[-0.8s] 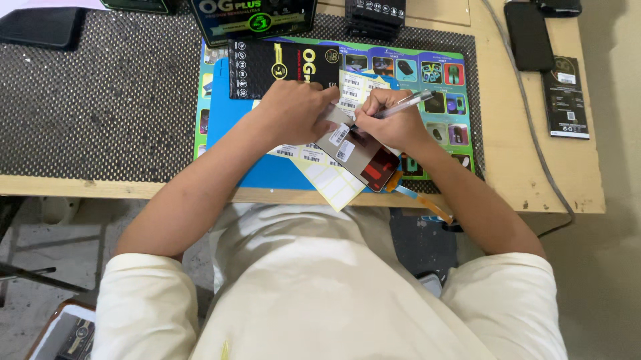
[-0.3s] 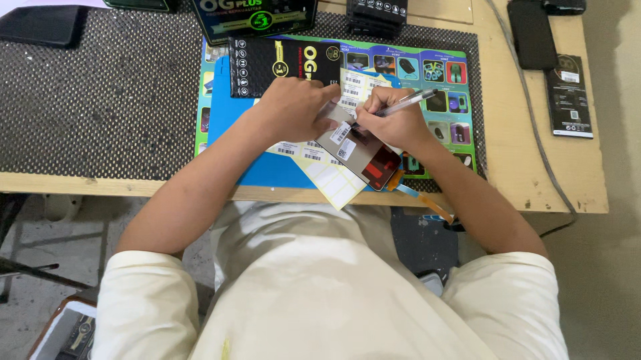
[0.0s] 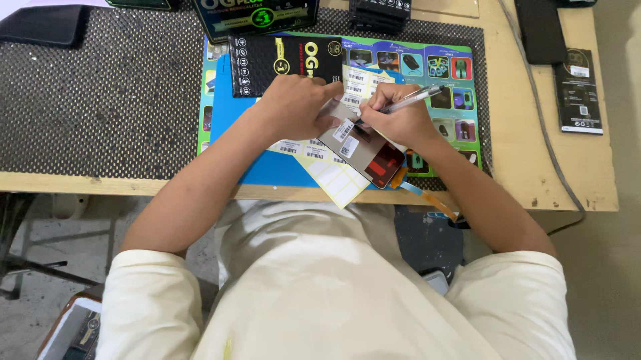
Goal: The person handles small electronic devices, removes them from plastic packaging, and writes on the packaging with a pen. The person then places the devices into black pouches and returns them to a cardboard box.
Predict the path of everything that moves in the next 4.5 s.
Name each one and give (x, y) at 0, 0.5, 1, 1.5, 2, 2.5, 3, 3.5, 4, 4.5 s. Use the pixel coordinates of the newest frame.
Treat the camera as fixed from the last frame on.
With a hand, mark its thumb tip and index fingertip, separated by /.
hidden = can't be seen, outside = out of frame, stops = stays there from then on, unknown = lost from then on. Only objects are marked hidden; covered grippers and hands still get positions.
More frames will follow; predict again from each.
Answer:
phone display panel with orange flex cable: (361, 146) (360, 147) (359, 141) (363, 132) (385, 36) (385, 37) (429, 25) (386, 39) (393, 46) (385, 19)
clear pen with black tip: (404, 102) (401, 105) (387, 87) (424, 96) stops
clear OG Plus printed protective film: hidden hidden hidden hidden hidden (385, 37) (429, 25) (386, 39) (393, 46) (376, 40)
left hand: (334, 117)/(338, 91) (334, 122)/(337, 90) (339, 157)/(324, 102) (338, 151)/(324, 88) (377, 114)/(382, 55) (353, 78)/(375, 57) (351, 60)/(330, 49) (353, 76)/(347, 54) (363, 100)/(363, 56) (347, 75)/(342, 40)
right hand: (364, 109)/(375, 114) (363, 106)/(374, 115) (379, 99)/(396, 87) (377, 129)/(382, 133) (393, 79)/(400, 83) (408, 66)/(432, 22) (433, 52)/(440, 26) (422, 47)/(415, 33) (463, 25)/(459, 25) (402, 83)/(405, 83)

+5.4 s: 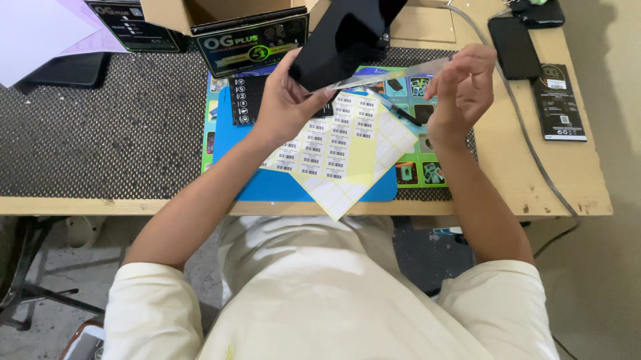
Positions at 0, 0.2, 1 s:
phone display panel with orange flex cable: (348, 35) (357, 42) (363, 63)
clear OG Plus printed protective film: (386, 76) (378, 75) (365, 63)
left hand: (333, 89)/(319, 53) (339, 98)/(332, 56) (341, 106)/(338, 71)
right hand: (453, 70)/(444, 72) (454, 61)/(448, 69) (464, 48)/(451, 57)

